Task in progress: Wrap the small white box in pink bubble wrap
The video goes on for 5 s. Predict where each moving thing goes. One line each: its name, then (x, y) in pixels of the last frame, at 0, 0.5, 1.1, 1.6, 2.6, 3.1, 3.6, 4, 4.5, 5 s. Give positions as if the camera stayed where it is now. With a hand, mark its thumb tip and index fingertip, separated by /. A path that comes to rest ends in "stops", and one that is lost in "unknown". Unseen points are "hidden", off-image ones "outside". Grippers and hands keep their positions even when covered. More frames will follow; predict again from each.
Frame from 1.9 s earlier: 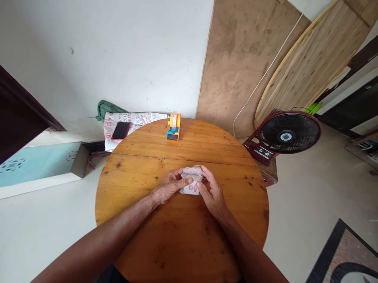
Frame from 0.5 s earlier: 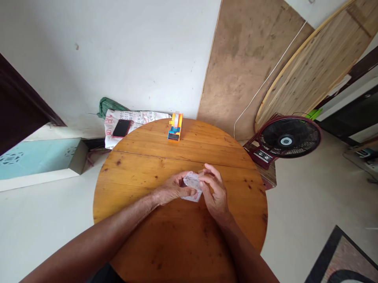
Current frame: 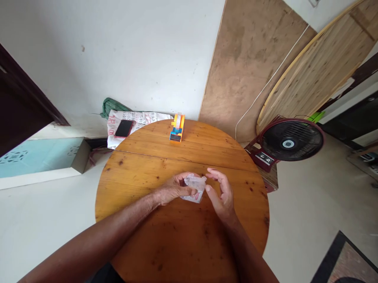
small white box with red logo: (193, 193) (194, 194) (193, 192) (190, 188) (194, 182) (197, 184) (194, 183) stops
left hand: (198, 193)/(200, 178) (199, 195)/(201, 182) (197, 191)/(199, 178) (194, 178)/(196, 176) (190, 173)/(192, 168) (193, 188)/(199, 182) (188, 178)/(189, 165) (192, 180)/(192, 166) (191, 178)/(191, 165) (191, 176)/(190, 164)
right hand: (209, 186)/(210, 173) (207, 184)/(202, 180) (204, 188)/(197, 186) (200, 193)/(192, 183) (196, 189)/(197, 175) (196, 190)/(196, 174) (197, 193)/(199, 170) (198, 191)/(198, 171) (198, 192)/(199, 172) (198, 184)/(195, 181)

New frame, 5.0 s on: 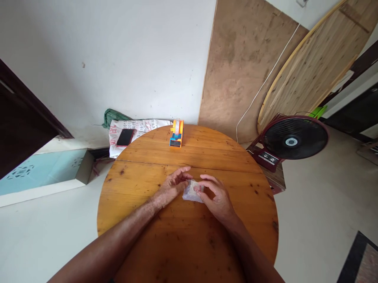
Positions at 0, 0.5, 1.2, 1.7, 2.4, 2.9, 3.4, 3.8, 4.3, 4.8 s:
pink bubble wrap sheet: (193, 191) (195, 192) (204, 198) (197, 207) (192, 188) (196, 183) (197, 186) (194, 185) (190, 178) (192, 179)
small white box with red logo: (194, 190) (196, 192) (203, 205) (193, 222) (194, 200) (193, 196) (191, 190) stops
left hand: (192, 183)/(191, 169) (197, 189)/(194, 173) (201, 216)/(204, 178) (198, 193)/(200, 192) (185, 171)/(194, 177) (182, 170)/(189, 173) (195, 195)/(191, 177) (182, 177)/(182, 172) (169, 167)/(167, 157) (185, 177)/(183, 183)
right hand: (200, 190)/(197, 187) (204, 184)/(200, 188) (223, 174)/(217, 176) (226, 171)/(220, 171) (198, 204)/(192, 189) (216, 182)/(211, 187) (214, 184)/(213, 184) (214, 183)/(212, 186) (219, 181)/(218, 185) (218, 188)/(211, 180)

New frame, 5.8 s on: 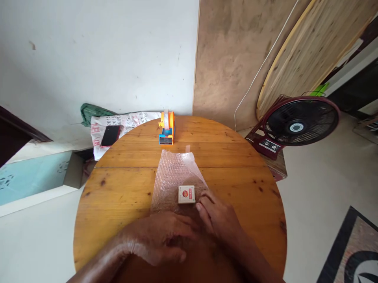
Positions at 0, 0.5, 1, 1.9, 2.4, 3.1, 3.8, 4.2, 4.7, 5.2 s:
pink bubble wrap sheet: (177, 189) (176, 188) (185, 194) (178, 192) (180, 194) (186, 191) (184, 191) (185, 193) (182, 194) (181, 196)
small white box with red logo: (187, 195) (187, 194) (223, 175) (236, 177) (236, 177) (236, 177) (236, 177) (236, 177) (233, 176) (164, 226)
right hand: (200, 204)/(197, 206) (194, 207)/(193, 182) (225, 183)/(229, 169) (190, 215)/(174, 203) (193, 198)/(187, 178) (200, 183)/(202, 167) (203, 182)/(204, 169) (208, 179)/(205, 169) (234, 178)/(234, 165) (171, 233)/(168, 203)

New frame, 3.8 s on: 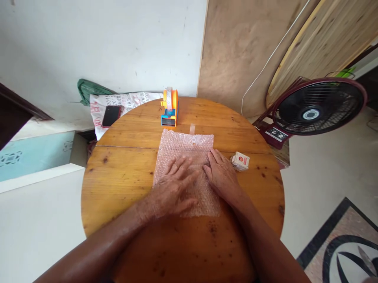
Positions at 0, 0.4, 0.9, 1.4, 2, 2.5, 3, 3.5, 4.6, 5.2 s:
pink bubble wrap sheet: (187, 173) (187, 174) (184, 175) (183, 177) (182, 180) (182, 180) (182, 180) (182, 180) (182, 180) (179, 176)
small white box with red logo: (240, 161) (240, 161) (238, 161) (164, 204) (191, 176) (187, 175) (185, 177) (189, 178) (181, 188) (181, 188)
right hand: (206, 165)/(208, 152) (212, 162)/(209, 152) (239, 163)/(240, 150) (174, 208)/(171, 181) (197, 184)/(189, 165) (195, 182)/(189, 167) (193, 183)/(187, 167) (195, 184)/(187, 165) (204, 202)/(205, 191) (202, 200)/(198, 208)

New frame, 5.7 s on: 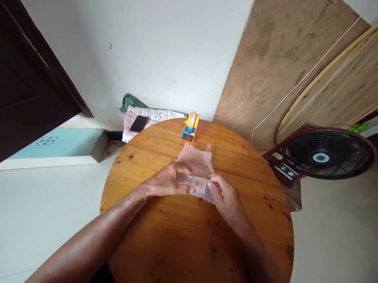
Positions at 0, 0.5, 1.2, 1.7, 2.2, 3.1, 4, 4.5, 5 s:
left hand: (195, 190)/(192, 181) (198, 182)/(190, 185) (200, 184)/(187, 183) (199, 184)/(192, 182) (198, 184)/(193, 182) (186, 181)/(181, 174) (185, 180)/(185, 175) (188, 181)/(183, 179) (187, 182)/(181, 183)
right hand: (212, 183)/(208, 186) (209, 182)/(206, 186) (209, 184)/(209, 189) (212, 185)/(209, 185) (211, 184)/(207, 181) (200, 195)/(198, 193) (210, 202)/(190, 190) stops

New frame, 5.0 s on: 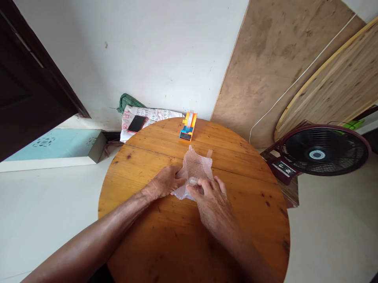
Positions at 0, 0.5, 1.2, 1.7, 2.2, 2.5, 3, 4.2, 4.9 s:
pink bubble wrap sheet: (194, 174) (198, 173) (201, 176) (203, 177) (199, 174) (197, 175) (197, 177) (202, 180) (201, 177)
small white box with red logo: (193, 188) (193, 190) (199, 190) (200, 189) (197, 189) (197, 190) (197, 193) stops
left hand: (185, 181)/(179, 182) (191, 181)/(190, 183) (194, 194)/(198, 194) (193, 195)/(197, 194) (195, 190)/(181, 188) (190, 181)/(184, 185) (197, 189)/(191, 195) (195, 199)/(199, 201) (193, 198)/(196, 202)
right hand: (208, 201)/(188, 189) (201, 196)/(191, 189) (202, 195)/(202, 180) (202, 195)/(202, 183) (198, 197)/(199, 188) (199, 197)/(194, 184) (200, 197)/(195, 194) (212, 191)/(210, 186) (209, 190)/(214, 197)

